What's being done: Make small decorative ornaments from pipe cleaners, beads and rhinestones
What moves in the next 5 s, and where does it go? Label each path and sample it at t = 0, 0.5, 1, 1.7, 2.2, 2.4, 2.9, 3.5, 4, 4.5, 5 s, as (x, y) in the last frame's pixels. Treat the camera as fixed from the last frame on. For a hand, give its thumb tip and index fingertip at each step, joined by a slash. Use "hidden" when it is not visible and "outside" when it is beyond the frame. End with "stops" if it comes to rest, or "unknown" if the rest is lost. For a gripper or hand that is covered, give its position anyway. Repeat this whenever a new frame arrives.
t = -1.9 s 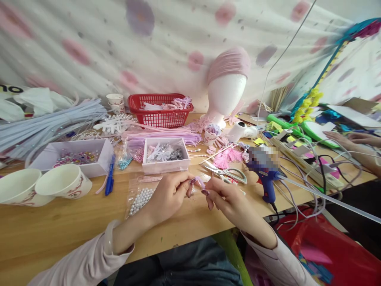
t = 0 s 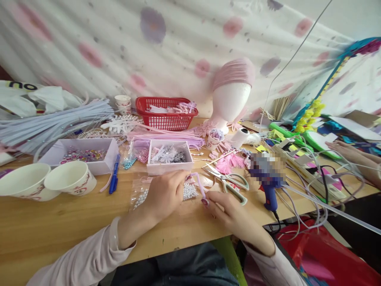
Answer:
lilac pipe cleaner: (199, 182) (204, 182) (210, 187) (202, 190) (200, 183) (196, 187) (208, 184) (202, 188) (197, 175) (211, 184) (193, 190)
left hand: (180, 178)/(191, 178) (188, 185)/(196, 187) (192, 198)/(196, 213) (188, 190)/(197, 195) (190, 182)/(198, 184) (187, 180)/(193, 186) (192, 192)/(200, 201) (187, 186)/(192, 194) (185, 174)/(194, 180) (190, 192)/(207, 193) (187, 180)/(195, 179)
right hand: (205, 200)/(211, 214) (215, 183)/(223, 197) (216, 171)/(220, 182) (210, 196)/(214, 211) (204, 188)/(209, 202) (196, 211)/(201, 224) (217, 168)/(220, 179) (211, 193)/(212, 207) (206, 184)/(210, 198) (223, 165)/(231, 180) (194, 210)/(196, 225)

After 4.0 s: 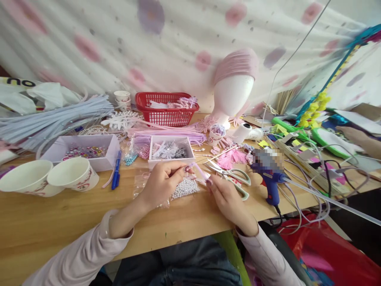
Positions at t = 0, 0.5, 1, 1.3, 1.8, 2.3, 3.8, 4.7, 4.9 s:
lilac pipe cleaner: (199, 170) (213, 179) (194, 185) (210, 184) (192, 172) (205, 180) (214, 183) (207, 178) (200, 176)
left hand: (187, 169)/(196, 175) (192, 187)/(209, 188) (188, 175)/(196, 174) (197, 192)/(205, 200) (187, 168)/(194, 170) (200, 184)/(202, 193) (197, 187)/(207, 193) (197, 182)/(203, 191) (191, 173)/(198, 178)
right hand: (208, 179)/(212, 193) (225, 159)/(233, 175) (196, 205)/(198, 219) (222, 167)/(231, 182) (196, 213)/(201, 229) (211, 183)/(209, 185) (225, 167)/(231, 187) (216, 165)/(220, 185) (208, 185)/(209, 201)

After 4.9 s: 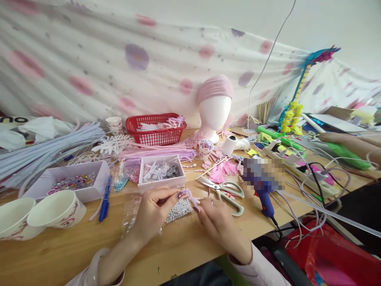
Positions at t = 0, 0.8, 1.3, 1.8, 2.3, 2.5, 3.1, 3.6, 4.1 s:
lilac pipe cleaner: (189, 195) (192, 196) (193, 197) (202, 210) (187, 191) (185, 193) (189, 200) (196, 207) (190, 199)
left hand: (180, 194)/(187, 197) (183, 195)/(189, 204) (184, 198)/(190, 205) (196, 214)/(197, 224) (186, 198)/(193, 201) (187, 196)/(187, 206) (182, 199)/(191, 200) (187, 214)/(197, 225) (187, 202)/(193, 206)
right hand: (197, 204)/(202, 222) (204, 193)/(207, 215) (204, 196)/(213, 216) (199, 182)/(214, 212) (200, 187)/(200, 207) (198, 190)/(197, 206) (193, 207)/(198, 223) (193, 188)/(210, 206) (194, 198)/(199, 221)

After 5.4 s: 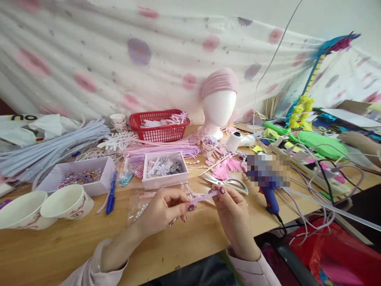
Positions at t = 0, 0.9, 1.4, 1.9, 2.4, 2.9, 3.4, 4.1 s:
lilac pipe cleaner: (201, 198) (206, 197) (208, 198) (210, 196) (205, 192) (201, 192) (206, 197) (209, 204)
left hand: (197, 205)/(191, 213) (198, 201)/(204, 211) (197, 205)/(206, 211) (201, 206)/(204, 218) (199, 200)/(202, 209) (196, 198)/(203, 204) (203, 201)/(204, 212) (203, 212)/(205, 225)
right hand: (220, 188)/(217, 188) (220, 189)/(215, 192) (226, 182)/(225, 188) (228, 179)/(227, 185) (213, 182)/(211, 189) (208, 186)/(209, 193) (221, 181)/(221, 184) (238, 176)/(240, 183)

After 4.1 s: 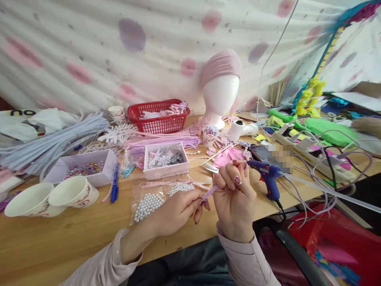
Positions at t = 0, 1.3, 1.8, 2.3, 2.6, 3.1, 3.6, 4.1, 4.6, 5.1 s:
lilac pipe cleaner: (209, 192) (199, 186) (203, 176) (203, 188) (204, 192) (205, 195) (203, 196) (205, 226) (200, 183) (206, 213)
left hand: (203, 200)/(205, 212) (201, 190)/(201, 201) (202, 187)/(201, 198) (206, 192)/(208, 205) (195, 194)/(201, 211) (203, 196)/(209, 215) (197, 195)/(206, 205) (216, 217)/(228, 249) (190, 189)/(197, 188) (216, 203)/(219, 222)
right hand: (238, 164)/(240, 171) (211, 164)/(211, 169) (213, 162)/(205, 161) (204, 185)/(200, 180) (208, 189)/(205, 192) (212, 191)/(209, 194) (208, 193)/(211, 200) (226, 207)/(228, 207) (208, 179)/(207, 184) (222, 191)/(217, 191)

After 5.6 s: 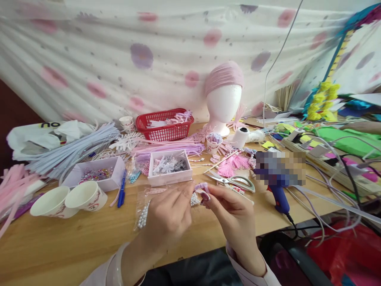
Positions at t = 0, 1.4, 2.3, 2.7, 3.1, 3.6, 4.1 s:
lilac pipe cleaner: (200, 188) (199, 186) (194, 188) (193, 193) (196, 196) (205, 195) (203, 188)
left hand: (185, 193)/(200, 183) (183, 201)/(187, 212) (184, 200)/(188, 213) (180, 207)/(185, 220) (197, 201)/(201, 215) (204, 211)/(201, 219) (196, 212)/(197, 219)
right hand: (202, 196)/(201, 189) (216, 169)/(211, 176) (209, 173)/(206, 181) (210, 173)/(210, 185) (203, 178)/(203, 188) (215, 173)/(215, 184) (209, 177)/(202, 178)

